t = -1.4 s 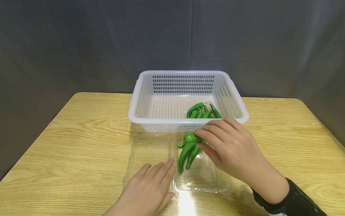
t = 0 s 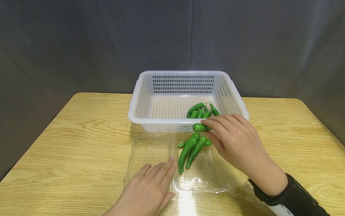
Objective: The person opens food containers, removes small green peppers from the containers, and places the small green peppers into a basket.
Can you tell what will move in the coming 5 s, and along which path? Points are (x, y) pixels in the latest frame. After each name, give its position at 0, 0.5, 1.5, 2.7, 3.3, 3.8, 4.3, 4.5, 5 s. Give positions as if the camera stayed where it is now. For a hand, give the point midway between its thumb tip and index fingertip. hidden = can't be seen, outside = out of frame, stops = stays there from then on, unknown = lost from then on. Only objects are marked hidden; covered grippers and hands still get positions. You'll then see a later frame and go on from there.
small green pepper: (201, 128) (205, 123) (212, 118) (217, 113) hidden hidden hidden hidden hidden
right hand: (202, 125) (207, 123) (214, 118) (218, 114) (216, 116) (209, 125) (202, 131) (199, 134) (195, 141)

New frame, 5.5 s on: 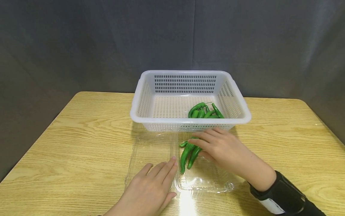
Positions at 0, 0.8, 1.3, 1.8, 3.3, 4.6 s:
pair of small green peppers: (192, 151) (192, 154) (191, 157) (192, 158) (199, 148) (212, 133)
right hand: (194, 146) (194, 146) (194, 146) (195, 149) (204, 138) (218, 127)

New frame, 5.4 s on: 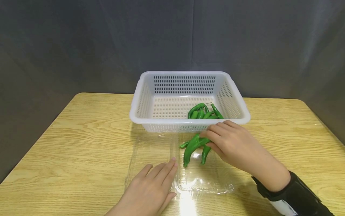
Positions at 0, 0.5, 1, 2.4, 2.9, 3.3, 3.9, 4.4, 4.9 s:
pair of small green peppers: (200, 146) (201, 151) (198, 159) (196, 163) (196, 163) (197, 164) (201, 154) (212, 141) (214, 131)
right hand: (203, 137) (205, 139) (204, 143) (197, 160) (197, 159) (197, 160) (200, 152) (207, 139) (208, 128)

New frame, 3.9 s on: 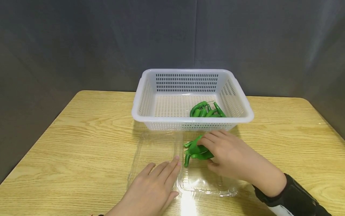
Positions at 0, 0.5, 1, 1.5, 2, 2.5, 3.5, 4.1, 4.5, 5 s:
pair of small green peppers: (203, 153) (215, 140) (217, 130) (220, 119) (225, 113) (228, 110) (212, 114) hidden hidden hidden
right hand: (203, 151) (210, 138) (211, 127) (218, 118) (224, 111) (226, 110) (227, 107) (227, 108) (220, 112) (214, 121)

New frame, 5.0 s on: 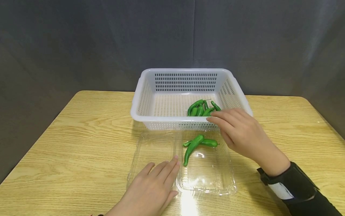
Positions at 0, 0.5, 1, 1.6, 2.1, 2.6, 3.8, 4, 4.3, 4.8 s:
right hand: (212, 120) (205, 128) (199, 137) (195, 147) (193, 149) (193, 148) (195, 144) (196, 145) (196, 145) (200, 141)

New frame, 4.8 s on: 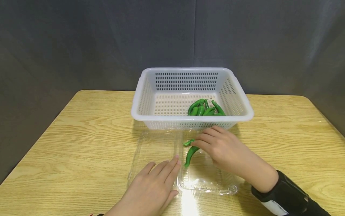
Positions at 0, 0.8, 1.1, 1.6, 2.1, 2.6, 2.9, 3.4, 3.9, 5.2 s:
curved green pepper: (195, 149) (194, 131) (195, 128) (202, 121) (208, 115) (213, 110) (215, 109) (217, 109) (217, 109) (217, 112)
right hand: (201, 141) (203, 127) (204, 123) (212, 117) (218, 112) (222, 110) (224, 109) (225, 108) (226, 109) (226, 111)

